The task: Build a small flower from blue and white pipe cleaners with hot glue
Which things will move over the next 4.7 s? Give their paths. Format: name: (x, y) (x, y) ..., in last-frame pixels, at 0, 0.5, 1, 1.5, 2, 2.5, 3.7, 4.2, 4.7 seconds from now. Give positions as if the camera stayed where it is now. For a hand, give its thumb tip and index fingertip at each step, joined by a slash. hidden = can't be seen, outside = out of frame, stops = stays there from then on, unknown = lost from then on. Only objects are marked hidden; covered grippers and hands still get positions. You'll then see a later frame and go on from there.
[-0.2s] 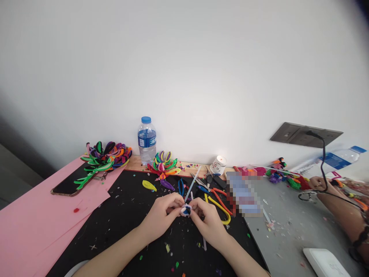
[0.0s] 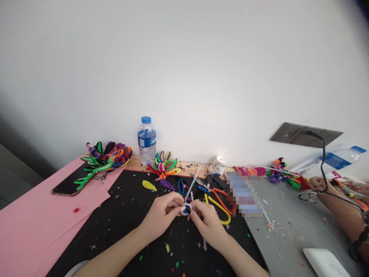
blue and white pipe cleaner coil: (186, 209) (186, 210) (186, 212) (186, 213) (186, 212) (186, 211) (183, 206) (181, 203) (180, 199)
pink hot glue gun: hidden hidden hidden hidden hidden (325, 212) (325, 212) (280, 206) (257, 183)
left hand: (184, 208)/(185, 207) (184, 208)/(185, 211) (184, 208)/(185, 213) (183, 209)/(183, 217) (182, 210)/(182, 217) (183, 209)/(185, 213) (182, 204)/(179, 201) (181, 201)/(178, 199) (179, 198)/(177, 195)
right hand: (190, 210)/(188, 216) (191, 211)/(189, 219) (191, 211)/(189, 219) (191, 212)/(189, 221) (191, 211)/(189, 221) (191, 211)/(190, 220) (302, 214)/(294, 204) (290, 213)/(287, 205) (246, 189)/(244, 184)

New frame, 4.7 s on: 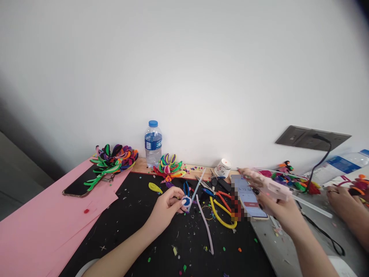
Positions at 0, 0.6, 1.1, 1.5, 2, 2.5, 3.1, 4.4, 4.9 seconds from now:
blue and white pipe cleaner coil: (186, 202) (191, 209) (193, 211) (193, 212) (191, 210) (190, 206) (190, 205) (192, 211) (190, 206)
pink hot glue gun: (269, 185) (223, 203) (223, 205) stops
left hand: (185, 201)/(183, 198) (189, 208)/(188, 205) (190, 210)/(189, 207) (190, 210)/(189, 208) (188, 208)/(188, 205) (188, 205)/(186, 202) (188, 204)/(185, 201) (190, 209)/(188, 207) (188, 205)/(185, 202)
right hand: (252, 192)/(250, 187) (218, 215)/(219, 216) (218, 217)/(219, 220) (216, 217)/(217, 217) (218, 217)/(220, 220) (218, 218)/(219, 221) (217, 220)/(219, 223) (219, 221)/(220, 223) (219, 221)/(221, 226)

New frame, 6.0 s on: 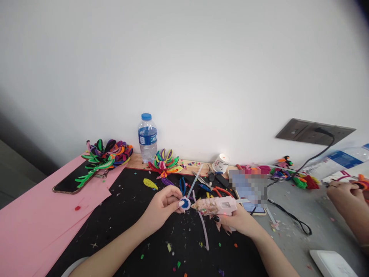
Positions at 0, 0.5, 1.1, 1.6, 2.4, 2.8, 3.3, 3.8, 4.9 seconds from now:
blue and white pipe cleaner coil: (185, 203) (186, 207) (187, 211) (187, 209) (185, 203) (185, 203) (186, 206) (188, 213) (186, 211)
left hand: (183, 202)/(180, 199) (184, 205)/(183, 203) (186, 209)/(185, 207) (185, 207)/(184, 206) (184, 202)/(181, 199) (184, 202)/(181, 198) (185, 204)/(183, 201) (187, 210)/(186, 207) (185, 209)/(184, 207)

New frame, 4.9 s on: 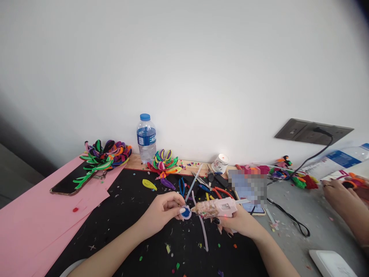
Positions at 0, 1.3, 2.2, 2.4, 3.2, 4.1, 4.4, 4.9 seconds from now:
blue and white pipe cleaner coil: (186, 212) (184, 205) (184, 205) (184, 205) (181, 200) (181, 198) (181, 198) (184, 204)
pink hot glue gun: (216, 209) (216, 208) (242, 185) (263, 184) (272, 195) (279, 204) stops
pale lilac-white pipe cleaner: (202, 222) (202, 222) (202, 222) (202, 222) (202, 222) (204, 221) (204, 224) (209, 217)
left hand: (185, 210)/(184, 208) (183, 202)/(180, 200) (183, 203)/(180, 201) (182, 203)/(180, 201) (179, 198)/(177, 196) (179, 197)/(177, 196) (179, 197)/(178, 196) (180, 202)/(181, 201)
right hand: (216, 220)/(209, 216) (217, 221)/(208, 215) (234, 194)/(234, 200) (257, 190)/(256, 192) (275, 201)/(278, 201) (198, 201)/(197, 203) (197, 199)/(198, 202) (197, 201)/(196, 209)

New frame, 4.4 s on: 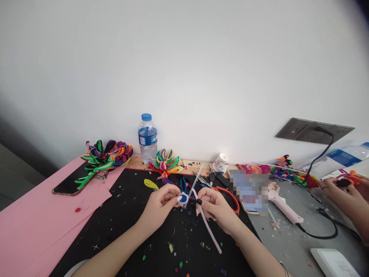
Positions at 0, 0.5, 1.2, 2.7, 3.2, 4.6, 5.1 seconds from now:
blue and white pipe cleaner coil: (183, 198) (186, 204) (187, 205) (185, 203) (185, 204) (183, 200) (186, 202)
pale lilac-white pipe cleaner: (206, 224) (211, 217) (210, 220) (204, 220) (207, 219) (196, 225) (193, 228)
left hand: (181, 197)/(180, 196) (182, 202)/(183, 201) (183, 204)/(184, 203) (182, 202)/(184, 198) (183, 203)/(185, 201) (182, 198)/(181, 198) (184, 200)/(182, 202)
right hand: (199, 199)/(200, 201) (200, 201)/(198, 209) (196, 207)/(197, 213) (195, 207)/(196, 213) (196, 207)/(196, 214) (193, 209)/(194, 211) (190, 212)/(193, 217)

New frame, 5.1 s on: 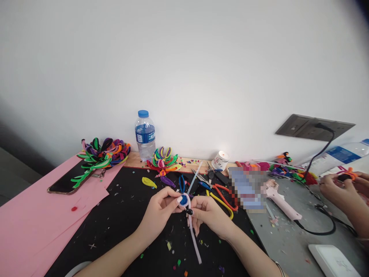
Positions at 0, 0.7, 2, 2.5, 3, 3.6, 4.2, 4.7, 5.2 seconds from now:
pale lilac-white pipe cleaner: (191, 226) (184, 230) (179, 219) (181, 217) stops
left hand: (182, 198)/(180, 200) (185, 201)/(184, 202) (186, 201)/(184, 204) (186, 202)/(183, 207) (186, 202)/(183, 206) (186, 202)/(183, 205) (185, 202)/(184, 200) stops
right hand: (188, 210)/(191, 215) (188, 213)/(186, 220) (186, 209)/(185, 216) (186, 211)/(187, 215) (186, 211)/(188, 198) (187, 211)/(187, 203) stops

